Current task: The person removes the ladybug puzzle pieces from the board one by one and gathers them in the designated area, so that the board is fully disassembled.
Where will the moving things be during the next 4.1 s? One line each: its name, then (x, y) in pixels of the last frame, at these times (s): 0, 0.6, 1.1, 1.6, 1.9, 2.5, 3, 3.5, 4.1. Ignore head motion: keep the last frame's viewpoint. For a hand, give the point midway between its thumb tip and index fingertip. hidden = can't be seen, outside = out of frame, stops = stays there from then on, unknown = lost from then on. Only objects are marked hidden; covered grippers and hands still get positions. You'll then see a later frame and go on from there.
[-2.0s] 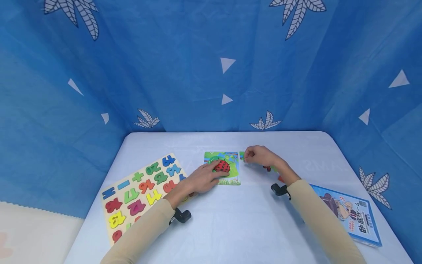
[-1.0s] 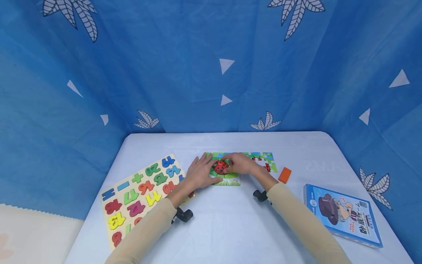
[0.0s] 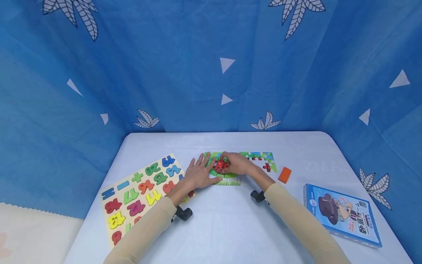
red spotted ladybug-body puzzle piece: (221, 166) (221, 166) (222, 165) (228, 162) (241, 159) (258, 164) stops
right hand: (220, 167) (220, 162) (221, 161) (230, 156) (242, 151) (259, 158) (259, 160) stops

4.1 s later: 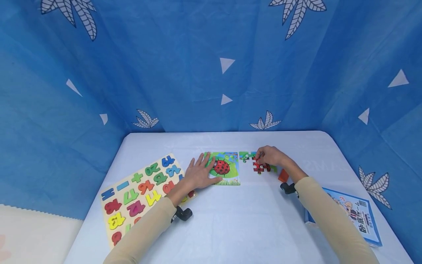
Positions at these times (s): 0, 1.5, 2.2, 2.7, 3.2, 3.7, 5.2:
green ladybug-head puzzle piece: (212, 169) (212, 169) (212, 169) (210, 168) (211, 167) (212, 166) (245, 164)
right hand: (258, 162) (240, 153) (215, 168) (214, 168) (214, 165) (214, 166) (248, 163)

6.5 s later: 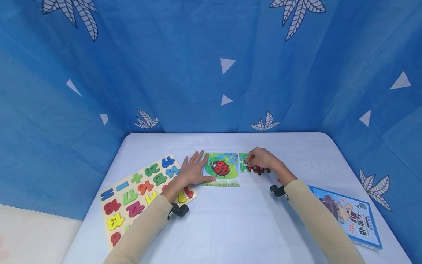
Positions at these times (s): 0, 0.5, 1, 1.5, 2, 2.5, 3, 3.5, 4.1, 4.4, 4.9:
green and white grass corner puzzle piece: (233, 180) (233, 180) (233, 180) (233, 180) (233, 180) (233, 180) (234, 178) (234, 176) (251, 171) (262, 173) (267, 177)
right hand: (248, 166) (248, 166) (248, 165) (239, 166) (232, 173) (231, 174) (231, 173) (233, 173) (252, 167) (261, 169) (267, 172)

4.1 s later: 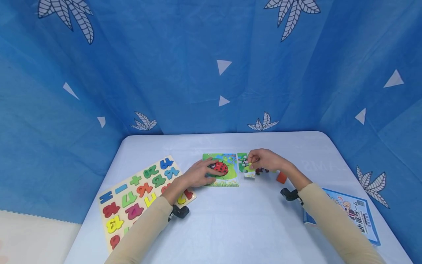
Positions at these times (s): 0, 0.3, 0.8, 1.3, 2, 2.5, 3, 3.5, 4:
green and white grass corner puzzle piece: (249, 171) (260, 173) (266, 177) (269, 179) stops
right hand: (250, 167) (259, 169) (266, 172) (268, 175) (269, 173) (264, 167) (237, 167) (224, 173) (220, 178)

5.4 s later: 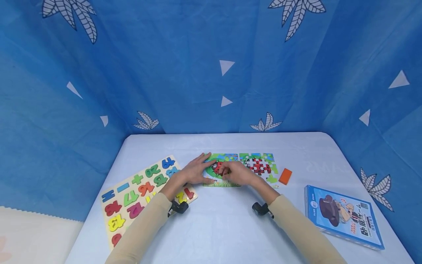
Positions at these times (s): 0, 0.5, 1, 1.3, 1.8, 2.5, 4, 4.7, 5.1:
grass edge puzzle piece with ladybug legs: (221, 179) (233, 174) (254, 177) (255, 179) (256, 180) (258, 182) stops
right hand: (221, 178) (232, 172) (253, 176) (254, 178) (256, 179) (257, 181) (236, 178) (212, 177) (212, 174)

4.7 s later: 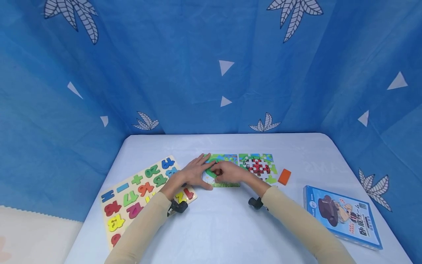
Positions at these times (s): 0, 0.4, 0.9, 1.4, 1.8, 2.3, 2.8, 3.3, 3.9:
leaf and grass corner puzzle piece: (209, 179) (209, 178) (211, 177) (235, 175) (246, 181) stops
right hand: (211, 177) (211, 174) (213, 172) (236, 170) (245, 175) stops

